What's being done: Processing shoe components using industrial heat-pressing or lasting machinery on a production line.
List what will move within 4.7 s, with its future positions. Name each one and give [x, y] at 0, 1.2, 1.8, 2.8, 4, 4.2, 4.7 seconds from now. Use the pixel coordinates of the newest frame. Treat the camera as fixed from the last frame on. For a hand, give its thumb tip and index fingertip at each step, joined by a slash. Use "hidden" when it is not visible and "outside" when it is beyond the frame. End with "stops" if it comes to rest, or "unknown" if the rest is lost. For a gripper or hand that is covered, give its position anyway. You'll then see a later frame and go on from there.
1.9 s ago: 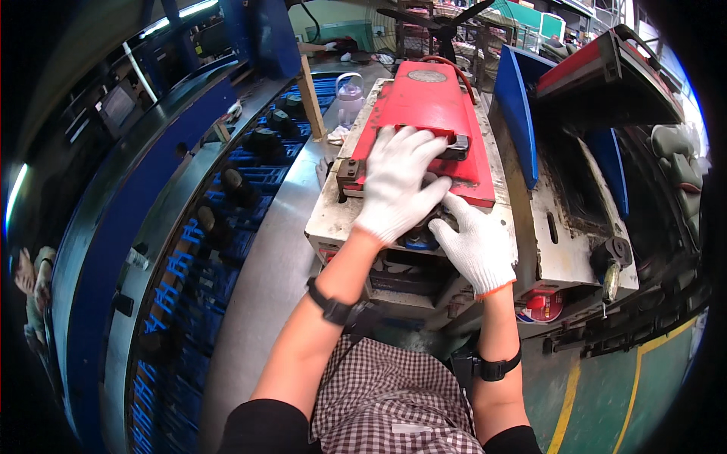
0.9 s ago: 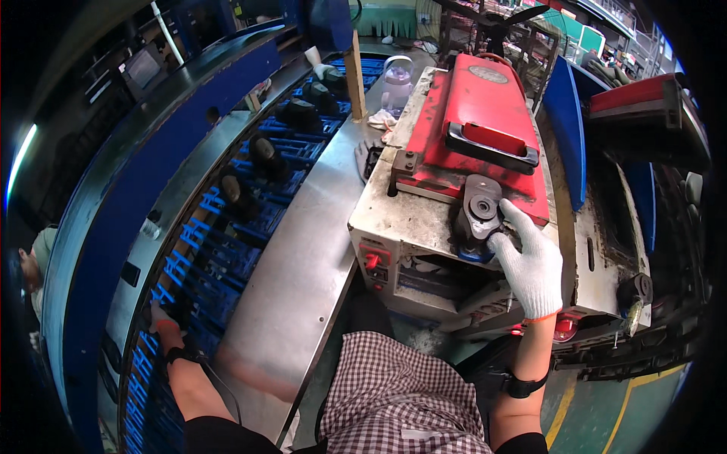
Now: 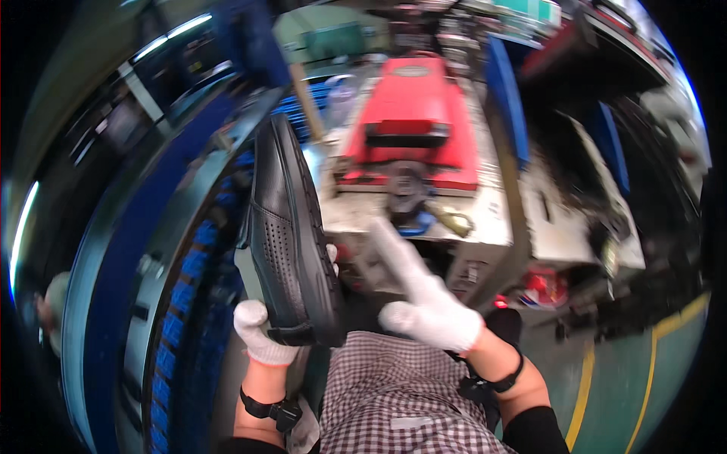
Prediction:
red press lid with black handle: [591, 57] [598, 60] [618, 108] [558, 123] [563, 131] stops
black leather shoe on a last: [290, 233] [572, 158] [584, 156] hidden hidden hidden hidden
left hand: [259, 311]/[291, 240] [581, 14]/[574, 12] [587, 80]/[584, 53] [553, 179]/[558, 138] [440, 142]/[409, 142] stops
right hand: [377, 315]/[378, 222] [559, 152]/[566, 133] [588, 194]/[584, 169] [620, 185]/[619, 164] [604, 159]/[602, 161] stops

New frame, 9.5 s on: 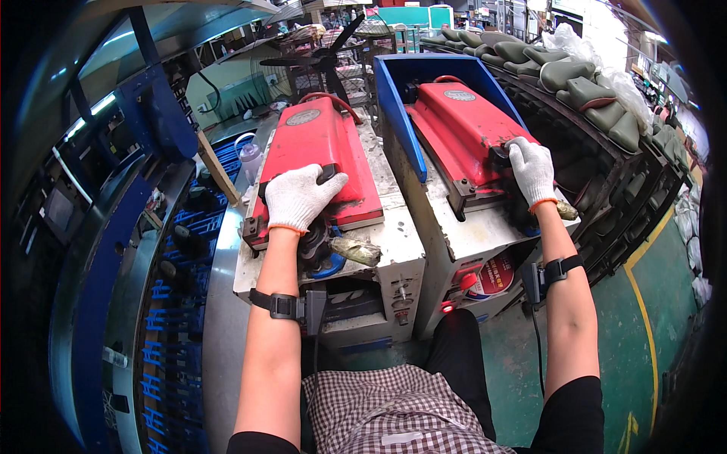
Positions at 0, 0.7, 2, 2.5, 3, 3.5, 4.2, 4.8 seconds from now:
red press lid with black handle: [314, 154] [313, 154] [311, 155] [310, 149] [292, 81] [275, 78] stops
black cam latch with taped lever: [325, 245] [325, 245] [317, 237] [314, 241] stops
black leather shoe on a last: hidden hidden hidden hidden [286, 171] [284, 175] [168, 289] [164, 288]
left hand: [343, 180]/[317, 185] [343, 179]/[317, 185] [321, 191]/[315, 190] [315, 168]/[306, 167] [279, 89]/[266, 62] [251, 183]/[228, 155] [175, 280]/[178, 282] [178, 294]/[161, 296]
right hand: [513, 146]/[511, 147] [512, 146]/[511, 146] [313, 290]/[302, 258] [278, 312]/[267, 276] [306, 184]/[316, 149] [313, 142]/[322, 140] [299, 183]/[307, 150] [462, 149]/[456, 128]

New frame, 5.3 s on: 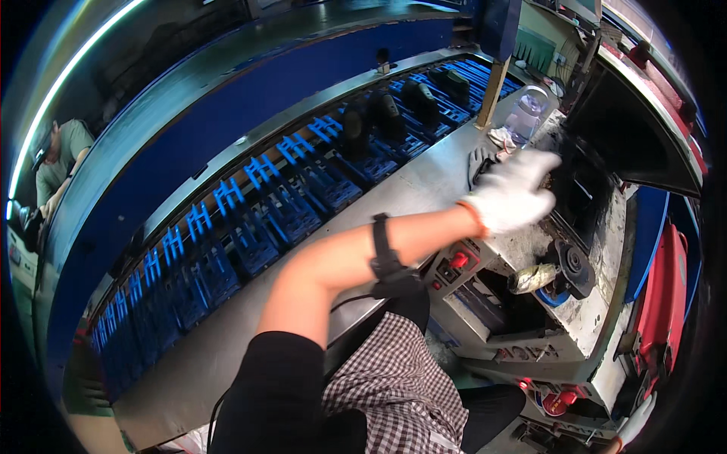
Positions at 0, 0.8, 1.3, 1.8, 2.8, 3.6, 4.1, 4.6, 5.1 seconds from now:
red press lid with black handle: [661, 301] [668, 319] hidden hidden hidden hidden hidden hidden hidden
black leather shoe on a last: hidden hidden hidden [658, 327] [390, 182] [342, 138] stops
white work glove with orange cuff: hidden hidden hidden hidden hidden hidden hidden [476, 415] [504, 415]
left hand: [545, 197]/[548, 160] [635, 369]/[656, 350] unknown
right hand: [648, 397]/[652, 392] [620, 419]/[629, 416] [651, 366]/[665, 354] [672, 324]/[667, 326] [585, 313]/[596, 274] [567, 369]/[578, 347] [520, 376]/[506, 350] [543, 410]/[533, 403] [550, 404]/[539, 396]

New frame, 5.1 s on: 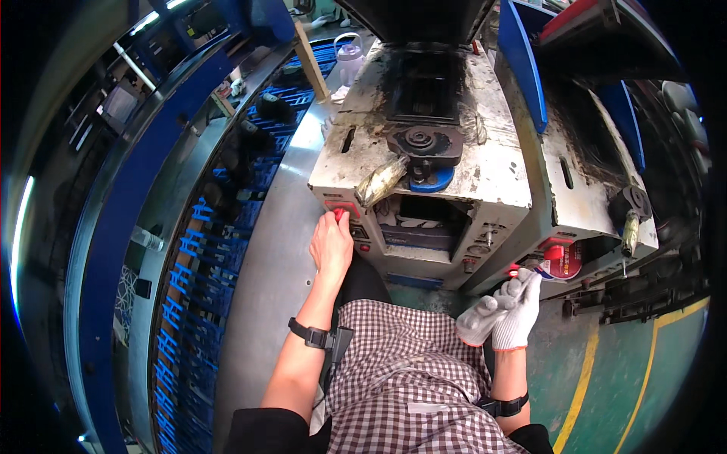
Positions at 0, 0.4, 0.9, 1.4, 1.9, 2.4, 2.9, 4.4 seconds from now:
white work glove with orange cuff: [486, 314] [439, 307] [273, 237] [295, 241] stops
white work glove with orange cuff: hidden hidden hidden hidden [404, 342] [250, 267] [266, 273] [266, 273]
left hand: [345, 214]/[335, 214] [414, 284]/[421, 270] [302, 252]/[286, 231] [391, 278]/[411, 272] [325, 261]/[337, 270] [224, 218]/[229, 220] [314, 258]/[307, 242] [399, 272]/[398, 260]
right hand: [542, 271]/[523, 273] [468, 272]/[454, 266] [441, 288]/[435, 270] [450, 287]/[425, 260] [377, 340]/[359, 305] [522, 267]/[518, 268] [545, 256]/[555, 258] [519, 281]/[530, 279]

